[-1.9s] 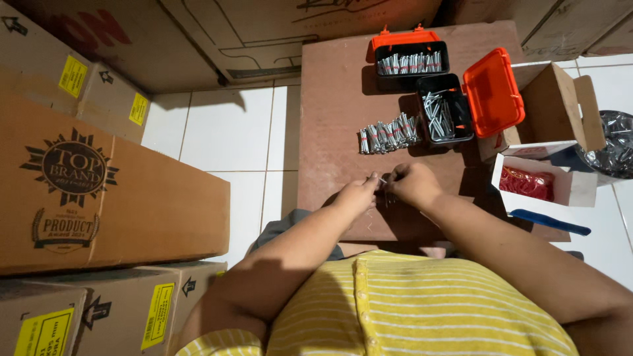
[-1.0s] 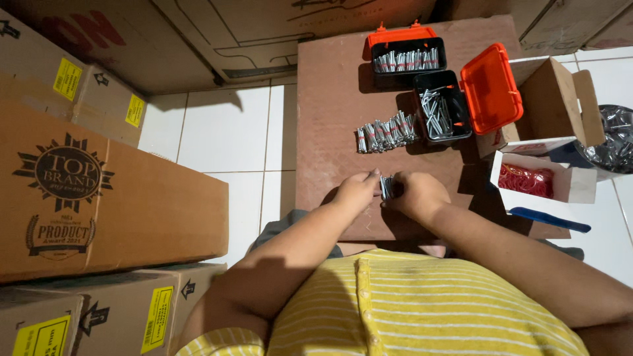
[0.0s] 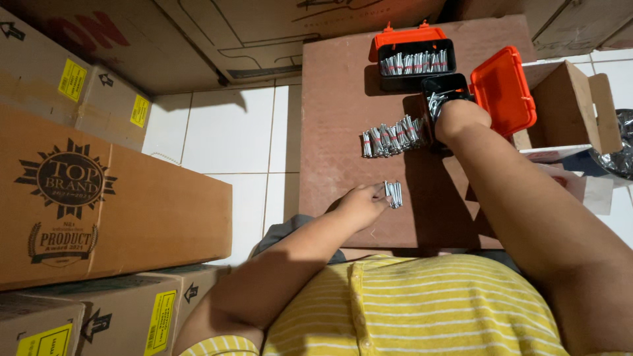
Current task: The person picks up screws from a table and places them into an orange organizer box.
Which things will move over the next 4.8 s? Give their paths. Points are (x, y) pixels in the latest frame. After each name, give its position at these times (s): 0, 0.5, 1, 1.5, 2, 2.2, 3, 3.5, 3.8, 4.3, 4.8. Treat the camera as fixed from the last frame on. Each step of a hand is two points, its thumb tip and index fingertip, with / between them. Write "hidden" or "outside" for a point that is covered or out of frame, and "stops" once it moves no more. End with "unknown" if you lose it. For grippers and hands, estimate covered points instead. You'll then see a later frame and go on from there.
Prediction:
left hand: (390, 199)/(383, 187) (388, 201)/(385, 189) (389, 199)/(384, 188) (385, 197)/(385, 186) (389, 193)/(388, 187) (392, 194)/(389, 187) (389, 196)/(390, 189) (389, 193)/(384, 189) (392, 199)/(390, 198) (398, 192)/(397, 188) (396, 195)/(397, 193)
right hand: (451, 124)/(456, 122) (445, 119)/(451, 121) (434, 122)/(443, 122) (437, 118)/(445, 107) (394, 190)/(401, 179) (391, 187)/(397, 180) (402, 190)/(406, 186) (391, 199)/(395, 195) (387, 200)/(390, 194) (396, 196)/(398, 189) (394, 196)/(395, 191)

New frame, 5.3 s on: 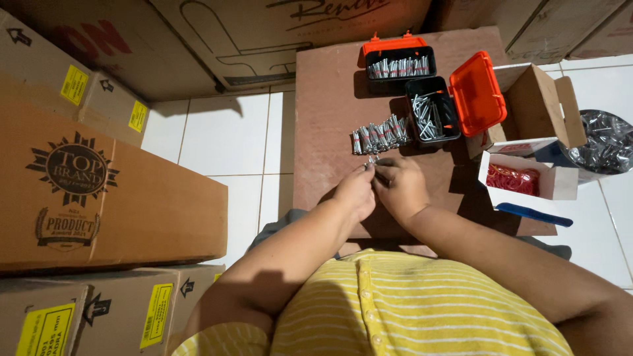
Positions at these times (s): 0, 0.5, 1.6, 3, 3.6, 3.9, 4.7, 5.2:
bunch of silver screws: (372, 164) (371, 184) (379, 195) (392, 190) (383, 185) (382, 186) (395, 186) (389, 186)
red rubber band: hidden hidden hidden hidden hidden hidden (413, 183) (399, 201)
left hand: (378, 157)/(382, 156) (375, 172)/(379, 168) (383, 211)/(388, 203) (391, 202)/(388, 205) (386, 193)/(384, 198) (385, 194)/(382, 200) (399, 194)/(405, 192) (392, 191)/(398, 194)
right hand: (373, 174)/(372, 167) (368, 210)/(364, 155) (383, 208)/(376, 192) (384, 195)/(386, 188) (525, 175)/(531, 185) (519, 175)/(519, 177) (421, 188)/(420, 179) (394, 205)/(398, 207)

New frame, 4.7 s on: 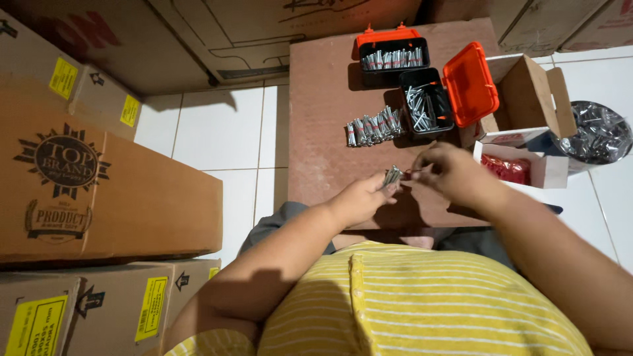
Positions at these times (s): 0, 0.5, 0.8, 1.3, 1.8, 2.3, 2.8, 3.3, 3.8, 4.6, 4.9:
bunch of silver screws: (391, 178) (385, 178) (385, 177) (391, 182) (387, 178) (391, 181) (392, 180) (388, 180) (369, 164) (387, 175) (390, 182)
red rubber band: (408, 174) (395, 192) (396, 190) (395, 180) (393, 180) hidden hidden hidden (383, 174) (384, 175) (386, 182)
left hand: (395, 185)/(401, 183) (388, 183)/(394, 186) (389, 185)/(392, 191) (394, 189)/(392, 191) (386, 186)/(386, 179) (383, 190)/(381, 185) (385, 190)/(380, 189) (384, 191)/(382, 190) (376, 175)/(375, 181) (373, 189)/(377, 177) (381, 192)/(377, 189)
right hand: (417, 179)/(415, 170) (390, 196)/(394, 198) (419, 179)/(420, 180) (393, 171)/(387, 164) (399, 183)/(395, 165) (382, 190)/(381, 176) (386, 184)/(384, 175) (384, 185)/(382, 177) (393, 179)/(393, 171) (385, 186)/(387, 162) (383, 190)/(383, 174)

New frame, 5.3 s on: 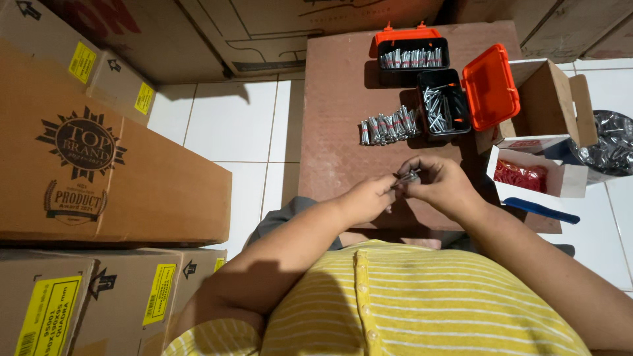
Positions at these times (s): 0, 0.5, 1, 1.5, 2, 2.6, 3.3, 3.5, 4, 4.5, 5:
bunch of silver screws: (407, 179) (382, 160) (400, 175) (403, 176) (382, 160) (398, 173) (387, 161) (385, 163) (399, 173) (406, 178) (391, 163)
red rubber band: (402, 181) (398, 179) (406, 174) (401, 177) (390, 176) (411, 171) (395, 170) (394, 175) (419, 168) (403, 179) (397, 173)
left hand: (399, 194)/(399, 193) (387, 166)/(388, 171) (388, 186)/(399, 173) (399, 189)/(398, 186) (386, 165)/(387, 172) (387, 181)/(385, 176) (393, 172)/(390, 175) (392, 171)/(391, 175) (388, 179)/(401, 169) (389, 190)/(393, 181) (395, 171)/(395, 178)
right hand: (398, 189)/(397, 174) (416, 182)/(429, 198) (418, 175)/(406, 152) (411, 185)/(402, 171) (405, 190)/(428, 205) (410, 184)/(403, 157) (408, 185)/(403, 183) (395, 202)/(413, 209) (427, 169)/(412, 154) (400, 187)/(404, 168) (412, 186)/(408, 178)

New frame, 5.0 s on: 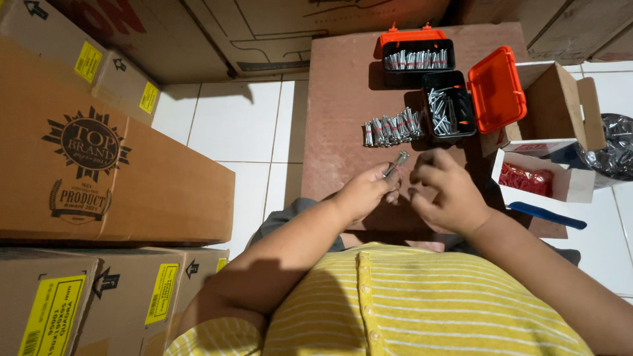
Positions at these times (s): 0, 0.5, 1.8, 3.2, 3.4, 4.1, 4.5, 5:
bunch of silver screws: (396, 165) (395, 166) (405, 190) (403, 120) (402, 118) (409, 122) stops
red rubber band: (402, 175) (413, 175) (402, 190) hidden hidden hidden hidden hidden
left hand: (400, 173)/(399, 180) (398, 169)/(399, 174) (381, 195)/(386, 190) (359, 198)/(357, 183) (358, 200)/(356, 183) (357, 190)/(357, 176) (359, 196)/(357, 174) (359, 199)/(358, 176)
right hand: (416, 189)/(413, 181) (427, 172)/(436, 185) (401, 198)/(401, 184) (390, 132)/(400, 126) (391, 130)/(401, 124) (429, 105)/(438, 99) (444, 117)/(442, 115) (433, 112)/(434, 108)

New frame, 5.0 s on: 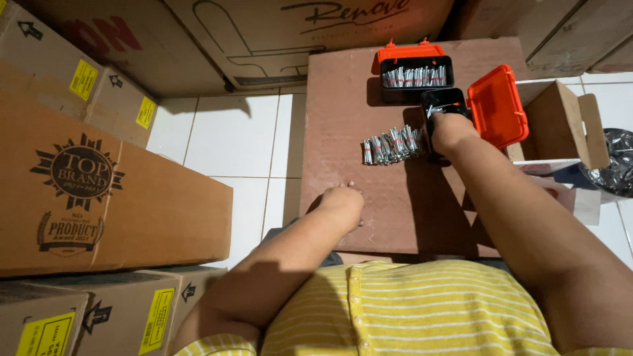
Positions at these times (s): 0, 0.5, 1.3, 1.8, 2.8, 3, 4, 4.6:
left hand: (361, 217)/(360, 194) (358, 217)/(358, 194) (360, 218)/(353, 202) (374, 204)/(373, 199) (383, 180)/(383, 181) (381, 183)/(380, 181) stops
right hand: (435, 129)/(435, 124) (440, 132)/(439, 128) (416, 162)/(410, 143) (384, 194)/(387, 182) (402, 176)/(404, 168) (443, 130)/(444, 123) (446, 129)/(439, 123) (406, 186)/(410, 178)

